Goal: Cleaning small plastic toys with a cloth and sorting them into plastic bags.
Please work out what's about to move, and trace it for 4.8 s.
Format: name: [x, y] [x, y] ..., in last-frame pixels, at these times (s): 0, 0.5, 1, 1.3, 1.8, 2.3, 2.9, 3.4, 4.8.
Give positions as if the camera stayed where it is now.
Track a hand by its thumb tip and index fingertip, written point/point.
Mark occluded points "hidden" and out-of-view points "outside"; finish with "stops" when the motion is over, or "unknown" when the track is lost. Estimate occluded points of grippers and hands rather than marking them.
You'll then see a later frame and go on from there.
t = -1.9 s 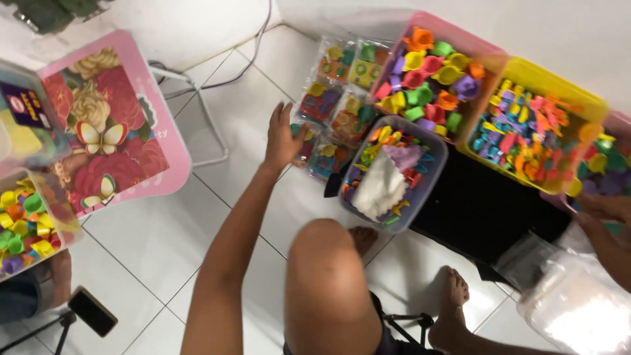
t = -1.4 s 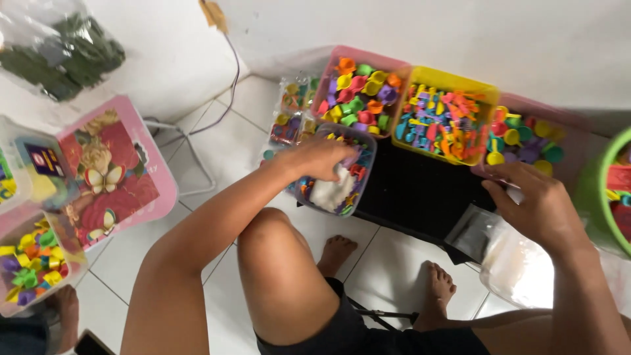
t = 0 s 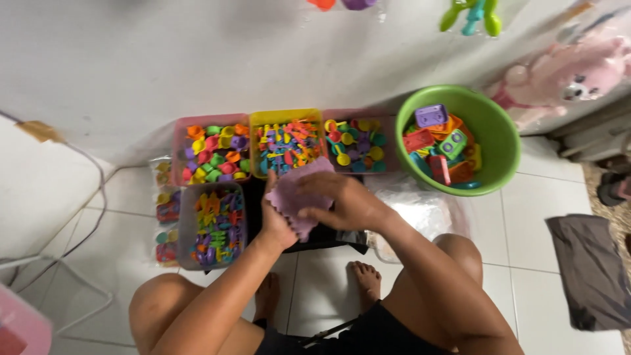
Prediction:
purple and white cloth: [299, 197] [246, 189] [250, 188] [245, 193] [243, 201] [248, 191] [253, 202] [250, 206] [256, 210]
red toy stove: [440, 170] [440, 170] [318, 142] [84, 242] [41, 251] [45, 275] outside [1, 273] outside
left hand: [268, 167]/[302, 172] [193, 179]/[232, 164] [200, 173]/[234, 162] [208, 173]/[246, 166] [199, 171]/[248, 161] [216, 179]/[253, 166] [208, 176]/[255, 161] [206, 174]/[252, 162] [218, 174]/[262, 171]
right hand: [306, 209]/[302, 192] [395, 147]/[404, 147] [370, 142]/[380, 134] [266, 213]/[262, 197] [261, 208]/[267, 197] [256, 226]/[255, 186] [265, 204]/[267, 165] [268, 209]/[263, 164] [275, 207]/[262, 168]

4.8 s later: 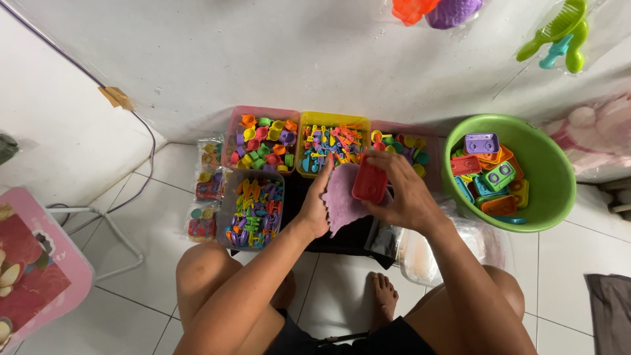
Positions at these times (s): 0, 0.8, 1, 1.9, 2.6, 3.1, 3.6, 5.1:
purple and white cloth: [341, 197] [341, 194] [349, 193] [334, 186] [343, 192] [343, 192] [334, 190] [338, 206]
red toy stove: [371, 180] [369, 174] [384, 166] [361, 185] [371, 177] [374, 172] [367, 177] [345, 192]
left hand: [324, 154]/[360, 162] [326, 155]/[354, 159] [332, 159]/[359, 163] [313, 151]/[348, 154] [315, 154]/[359, 159] [312, 155]/[355, 160] [303, 155]/[348, 159] [316, 152]/[351, 165]
right hand: [363, 200]/[366, 159] [355, 187]/[374, 156] [365, 177]/[390, 150] [353, 203]/[356, 180] [359, 183]/[372, 170] [361, 183]/[374, 160] [352, 188]/[368, 157] [341, 210]/[341, 165]

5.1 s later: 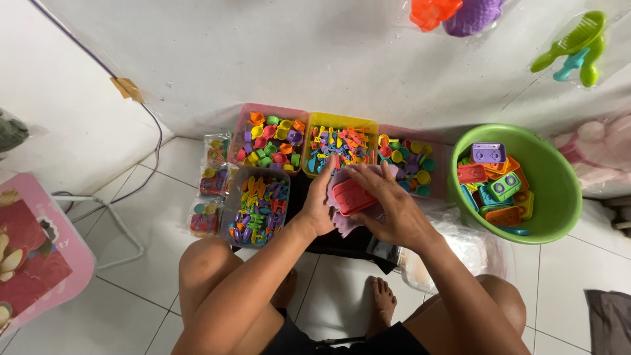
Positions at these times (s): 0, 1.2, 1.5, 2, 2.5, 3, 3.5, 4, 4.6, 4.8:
purple and white cloth: [347, 209] [343, 188] [345, 189] [344, 192] [354, 197] [350, 201] [350, 202] [352, 196] stops
red toy stove: [355, 195] [359, 177] [367, 177] [367, 184] [374, 181] [377, 193] [377, 192] [376, 191] [371, 186] [370, 185]
left hand: [328, 154]/[362, 168] [323, 151]/[354, 153] [328, 148]/[356, 154] [331, 163]/[346, 167] [366, 179]/[363, 179] [364, 179]/[354, 190] [363, 179]/[349, 195] [359, 172]/[359, 185] stops
right hand: [350, 213]/[353, 168] [369, 199]/[363, 197] [380, 194]/[370, 192] [371, 197]/[369, 187] [375, 191]/[370, 175] [372, 198]/[363, 179] [371, 197]/[365, 180] [369, 197]/[368, 172] stops

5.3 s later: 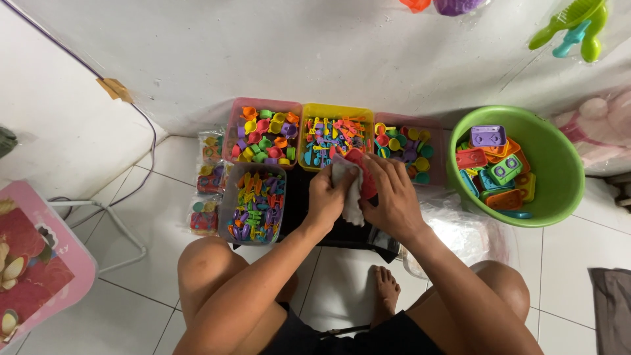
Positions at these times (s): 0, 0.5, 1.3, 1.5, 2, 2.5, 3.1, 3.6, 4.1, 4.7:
purple and white cloth: [348, 187] [351, 189] [352, 186] [352, 183] [349, 165] [331, 152] [345, 156] [376, 183] [345, 164] [345, 174]
red toy stove: [363, 174] [363, 175] [359, 162] [358, 161] [366, 167] [383, 156] [380, 157] [406, 141] [377, 169] [372, 174]
left hand: [359, 169]/[353, 179] [360, 170]/[355, 177] [361, 170]/[357, 172] [362, 170]/[358, 162] [328, 147]/[340, 154] [315, 147]/[327, 155] [338, 159]/[330, 182] [365, 195]/[351, 212] [347, 159]/[340, 182] [341, 155]/[343, 164]
right hand: [361, 186]/[363, 153] [366, 188]/[361, 155] [368, 184]/[365, 154] [378, 197]/[365, 151] [391, 196]/[370, 150] [387, 175]/[391, 138] [392, 167]/[383, 142] [392, 148]/[417, 128] [385, 181]/[380, 148] [386, 186]/[372, 149]

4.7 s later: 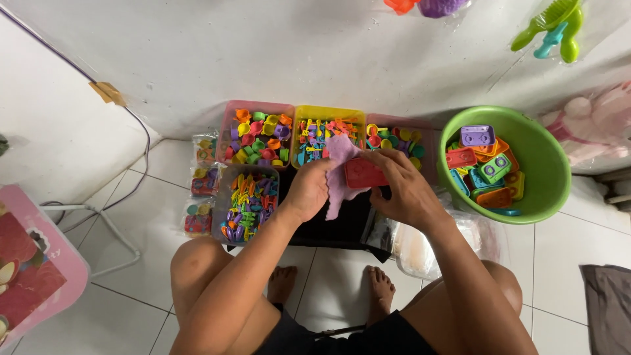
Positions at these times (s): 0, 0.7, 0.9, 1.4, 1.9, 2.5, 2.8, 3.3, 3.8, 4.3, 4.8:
purple and white cloth: [339, 173] [341, 183] [338, 181] [344, 178] [341, 190] [342, 161] [339, 157] [338, 171] [329, 162] [325, 154] [331, 166]
red toy stove: [365, 173] [360, 170] [355, 160] [363, 164] [356, 179] [354, 181] [347, 186] [351, 188] [349, 172] [347, 163] [354, 170]
left hand: [334, 154]/[337, 163] [344, 164]/[346, 167] [338, 164]/[345, 163] [340, 170]/[342, 178] [344, 170]/[344, 180] [346, 164]/[349, 169] [338, 161]/[344, 158] [344, 165]/[344, 156] [332, 160]/[330, 151] [327, 147]/[325, 149] [339, 159]/[336, 151]
right hand: [379, 184]/[365, 148] [365, 187]/[362, 152] [350, 191]/[366, 148] [356, 190]/[377, 140] [354, 203]/[364, 152] [355, 209]/[362, 156] [349, 209]/[353, 158] [349, 208]/[355, 159] [353, 197]/[362, 161] [358, 179]/[360, 160] [368, 172]/[367, 159]

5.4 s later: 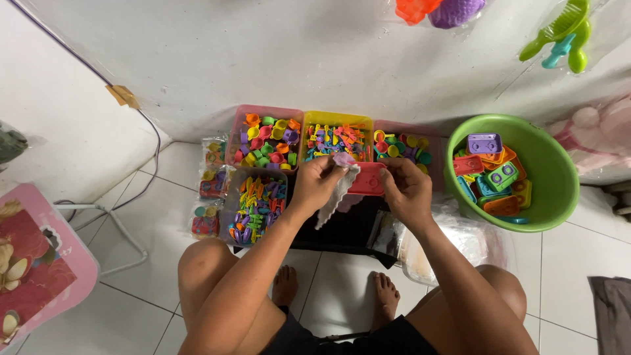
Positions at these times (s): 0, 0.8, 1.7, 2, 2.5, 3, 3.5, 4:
purple and white cloth: [338, 185] [347, 164] [352, 208] [353, 193] [344, 196] [358, 189] [373, 188] [368, 185]
red toy stove: [366, 179] [373, 190] [370, 204] [370, 195] [361, 188] [351, 167] [356, 170] [323, 162]
left hand: [349, 168]/[350, 170] [338, 164]/[350, 161] [376, 203]/[370, 198] [370, 193]/[363, 191] [355, 176]/[352, 188] [331, 173]/[315, 141] [345, 164]/[360, 158] [312, 153]/[316, 139]
right hand: [383, 171]/[380, 163] [389, 172]/[384, 168] [375, 179]/[365, 170] [375, 174]/[367, 165] [368, 174]/[367, 179] [362, 176]/[368, 190] [365, 173]/[383, 179] [369, 170]/[380, 176]

